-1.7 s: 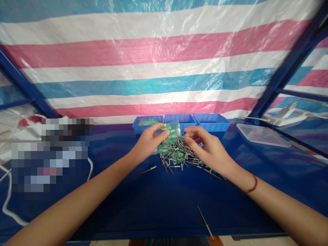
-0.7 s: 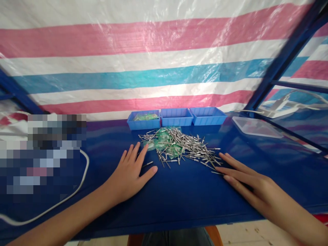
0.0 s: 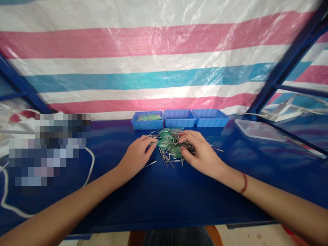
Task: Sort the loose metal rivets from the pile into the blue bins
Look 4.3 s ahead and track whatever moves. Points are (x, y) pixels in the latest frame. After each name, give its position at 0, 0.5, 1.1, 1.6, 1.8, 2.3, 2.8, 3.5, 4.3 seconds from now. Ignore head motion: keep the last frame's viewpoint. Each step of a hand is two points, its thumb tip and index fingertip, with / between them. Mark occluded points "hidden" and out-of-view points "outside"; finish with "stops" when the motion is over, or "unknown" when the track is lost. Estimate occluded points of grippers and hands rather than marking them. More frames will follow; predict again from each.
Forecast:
small green plastic packet: (167, 139) (173, 134) (169, 139) (170, 136) (148, 114) (152, 117) (147, 117) stops
small green plastic packet: hidden hidden hidden hidden hidden (167, 138) (168, 139) (173, 137) (176, 136)
left hand: (155, 143)/(159, 142) (169, 134)/(170, 134) (173, 140)/(173, 142) (171, 138)/(172, 137) (147, 114)/(142, 109) (147, 116)/(146, 118) (164, 149)/(168, 146) (170, 136)/(174, 138) (165, 137)/(173, 128)
right hand: (184, 148)/(179, 144) (172, 141)/(174, 141) (181, 145)/(173, 137) (176, 138)/(178, 141) (180, 132)/(181, 129) (179, 145)/(175, 144) (180, 154)/(175, 151) (175, 140)/(180, 146) (179, 134)/(179, 143)

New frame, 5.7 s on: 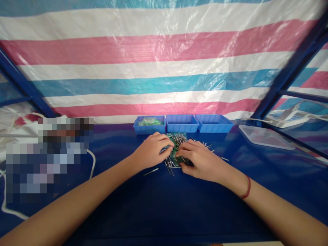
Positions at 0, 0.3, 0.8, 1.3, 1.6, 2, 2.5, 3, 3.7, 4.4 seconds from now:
small green plastic packet: (175, 154) (173, 156) (175, 148) (175, 143) (177, 142) (173, 141) (175, 139) (156, 121) (151, 122) (151, 122)
silver metal rivet: hidden hidden (194, 203) (194, 203) (194, 203) (194, 203) (194, 203) (194, 203) (193, 185) hidden
left hand: (172, 147)/(175, 148) (175, 161)/(177, 155) (175, 151)/(174, 150) (174, 147)/(174, 148) (169, 136)/(174, 145) (178, 144)/(177, 146) (173, 140)/(173, 140) (155, 117)/(152, 119) (200, 195)/(198, 182) (179, 161)/(173, 145)
right hand: (181, 165)/(177, 161) (177, 160)/(177, 159) (180, 143)/(178, 148) (176, 149)/(176, 150) (186, 145)/(181, 144) (185, 144)/(181, 137) (181, 142)/(181, 143) (187, 137)/(186, 133) (190, 137)/(188, 136) (183, 144)/(181, 144)

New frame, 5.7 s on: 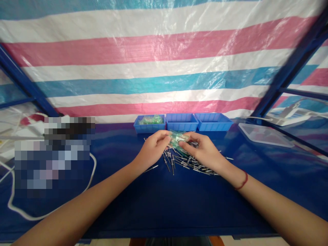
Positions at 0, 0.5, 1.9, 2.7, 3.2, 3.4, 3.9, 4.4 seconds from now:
small green plastic packet: (177, 140) (174, 139) hidden (151, 120) (151, 120) (151, 120) (151, 120) hidden
small green plastic packet: hidden hidden (171, 139) (173, 138) (181, 131) (187, 133) (188, 134) (153, 119)
left hand: (172, 138)/(173, 136) (178, 140)/(178, 141) unknown
right hand: (179, 142)/(179, 142) (177, 148)/(179, 146) (186, 136)/(186, 132) (188, 141)/(184, 143) (188, 132)/(187, 142) (195, 124)/(190, 136) (188, 133)/(191, 127) (191, 131)/(193, 125)

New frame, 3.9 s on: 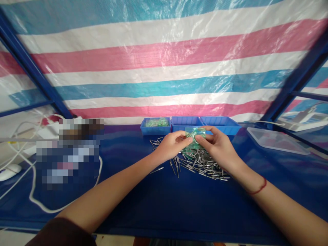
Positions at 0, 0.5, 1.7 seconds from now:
small green plastic packet: (194, 137) (159, 121) (157, 122)
left hand: (192, 138)/(192, 138) (155, 119)/(152, 117) (183, 137)/(184, 138)
right hand: (194, 136)/(197, 130) (197, 135)/(199, 128) (195, 140)/(193, 140)

